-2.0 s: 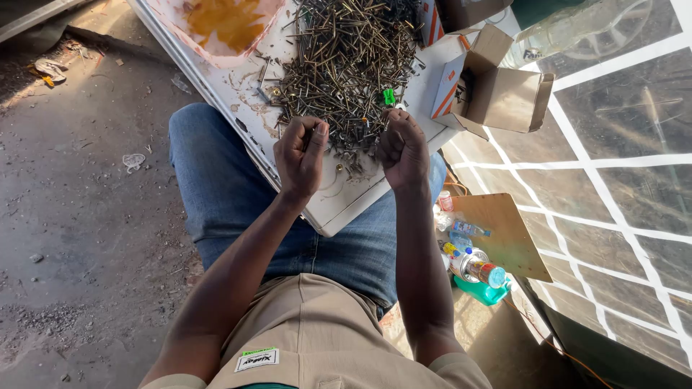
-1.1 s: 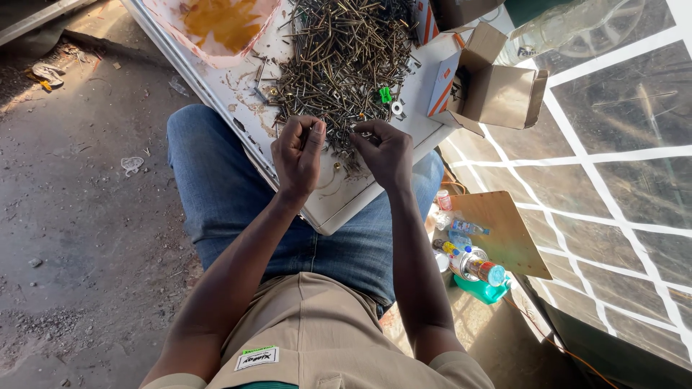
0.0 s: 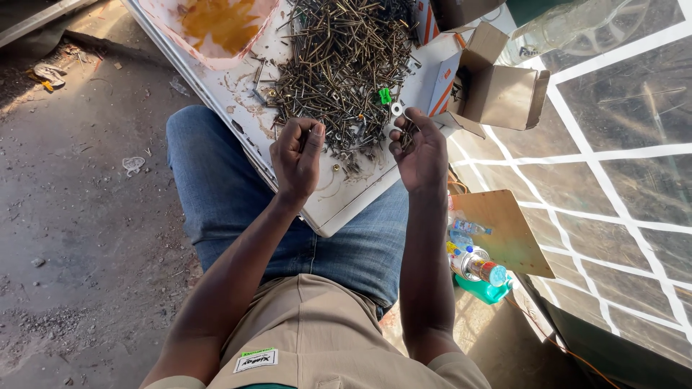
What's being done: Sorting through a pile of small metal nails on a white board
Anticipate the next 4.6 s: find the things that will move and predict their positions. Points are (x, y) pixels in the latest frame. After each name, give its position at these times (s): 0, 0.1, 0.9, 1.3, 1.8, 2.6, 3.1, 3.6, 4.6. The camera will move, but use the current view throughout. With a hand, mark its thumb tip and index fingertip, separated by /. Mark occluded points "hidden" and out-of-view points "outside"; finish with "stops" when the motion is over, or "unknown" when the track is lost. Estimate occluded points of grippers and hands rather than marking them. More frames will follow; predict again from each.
handful of brass-colored screws: (408, 134) hidden hidden hidden hidden hidden hidden (390, 129) (376, 122)
right hand: (413, 114)/(409, 114) (406, 112)/(405, 115) (367, 129)/(376, 122) (371, 122)/(369, 118) (373, 131)/(370, 119) (357, 128)/(370, 122) (369, 119)/(370, 122) (396, 122)/(382, 125) (399, 92)/(363, 97)

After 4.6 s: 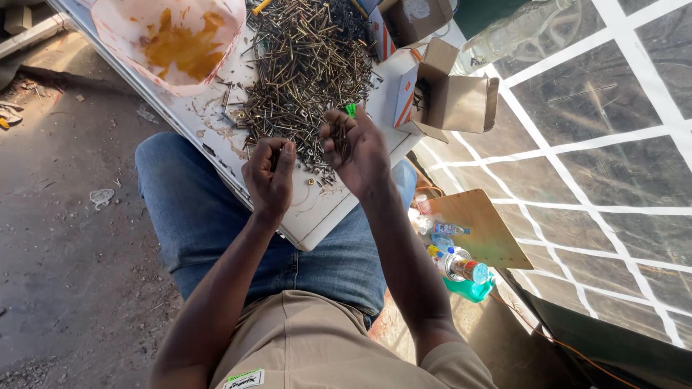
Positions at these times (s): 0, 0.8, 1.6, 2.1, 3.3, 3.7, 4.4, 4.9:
handful of brass-colored screws: (342, 136) (333, 160) hidden hidden hidden hidden hidden hidden
bunch of long thin nails: hidden hidden hidden hidden (249, 179) (245, 175) (247, 165) (254, 172)
left hand: (288, 142)/(293, 150) (342, 169)/(317, 173) (295, 154)/(303, 172) (266, 153)/(284, 173) (214, 133)/(243, 156) (218, 128)/(241, 150) (210, 128)/(236, 156) (264, 151)/(241, 156)
right hand: (360, 106)/(328, 113) (361, 144)/(329, 137) (453, 72)/(448, 83) (428, 86)/(430, 75) (296, 141)/(305, 135) (307, 130)/(310, 129) (298, 129)/(303, 122) (312, 132)/(314, 126)

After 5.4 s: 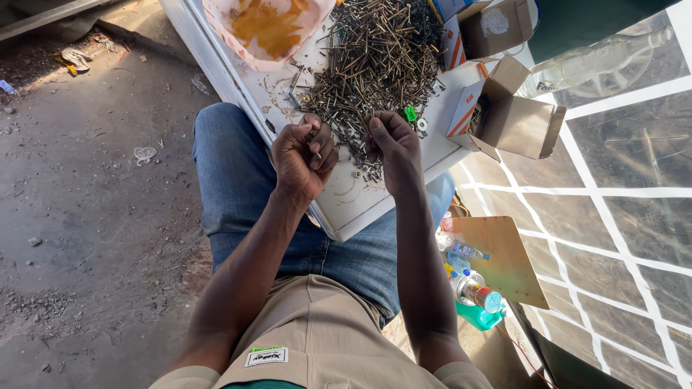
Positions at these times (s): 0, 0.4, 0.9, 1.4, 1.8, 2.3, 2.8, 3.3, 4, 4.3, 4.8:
bunch of long thin nails: (314, 155) (323, 154) (322, 167) (308, 157) (297, 150) (295, 147) (296, 146) (296, 147) (291, 148) (290, 147) (294, 151)
few silver nails: hidden hidden hidden hidden hidden hidden hidden (404, 114) (407, 102) (409, 98) (411, 90)
left hand: (308, 127)/(313, 126) (299, 108)/(329, 133) (293, 116)/(310, 148) (295, 110)/(314, 122) (271, 109)/(304, 127) (270, 108)/(304, 129) (270, 107)/(305, 129) (265, 110)/(304, 132) stops
right hand: (373, 119)/(368, 120) (334, 135)/(333, 134) (358, 150)/(355, 150) (337, 127)/(345, 126) (350, 119)/(350, 119) (354, 111)/(357, 111) (367, 115)/(371, 117) (410, 89)/(397, 102) (334, 107)/(338, 111) (378, 104)/(377, 108) (419, 84)/(412, 96)

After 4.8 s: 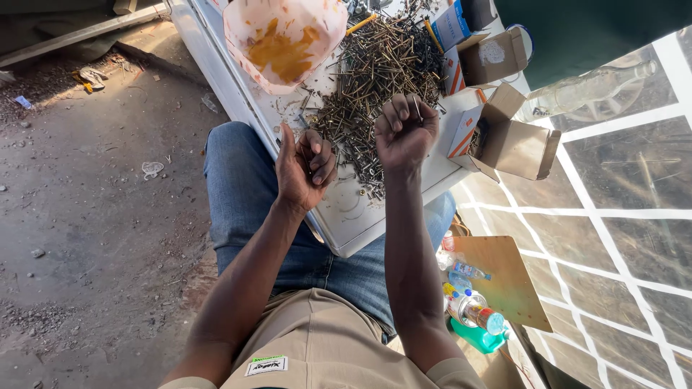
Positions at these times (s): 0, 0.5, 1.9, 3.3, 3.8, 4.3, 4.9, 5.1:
stained pink plastic container: (284, 40) (284, 40) (284, 40) (258, 94) (271, 70) (268, 49) (281, 60) (281, 60)
bunch of long thin nails: (306, 165) (305, 166) (302, 159) hidden hidden hidden (252, 125) (277, 172)
few silver nails: (416, 110) hidden (351, 54) hidden hidden hidden hidden hidden
left hand: (278, 125)/(314, 150) (276, 126)/(314, 150) (282, 120)/(312, 150) (242, 140)/(245, 172) (257, 103)/(266, 142) (264, 87)/(273, 125) (238, 98)/(265, 126) (274, 147)/(285, 149)
right hand: (423, 105)/(417, 116) (397, 73)/(383, 97) (345, 24)/(340, 41) (328, 51)/(324, 25) (334, 64)/(330, 47) (302, 134)/(300, 99) (392, 153)/(391, 143) (339, 190)/(341, 185)

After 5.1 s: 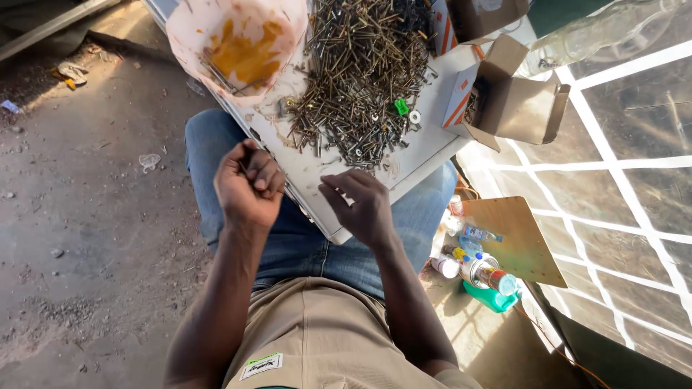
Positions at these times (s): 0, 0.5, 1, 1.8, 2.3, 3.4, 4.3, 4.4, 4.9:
bunch of long thin nails: (248, 173) (288, 185) (294, 186) (296, 150) (305, 148) (294, 144) (291, 152) stops
left hand: (241, 145)/(252, 147) (275, 158)/(292, 145) (276, 161)/(299, 163) (277, 117)/(309, 136) (284, 114)/(316, 102) (276, 115)/(300, 117) (270, 118)/(303, 136) stops
right hand: (318, 185)/(318, 180) (299, 200)/(303, 197) (304, 195)/(309, 193) (349, 107)/(353, 107) (328, 131)/(329, 130) (345, 130)/(358, 125) (386, 112)/(386, 93) (395, 113)/(389, 96) (364, 97)/(366, 108)

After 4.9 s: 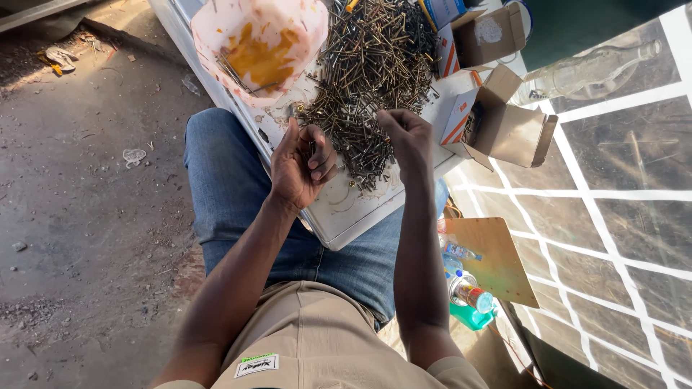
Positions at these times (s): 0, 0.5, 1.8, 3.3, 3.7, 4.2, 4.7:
right hand: (378, 110)/(378, 120) (387, 111)/(383, 120) (376, 128)/(378, 133) (359, 132)/(364, 135) (368, 125)/(374, 125) (357, 136)/(357, 134) (373, 118)/(376, 120)

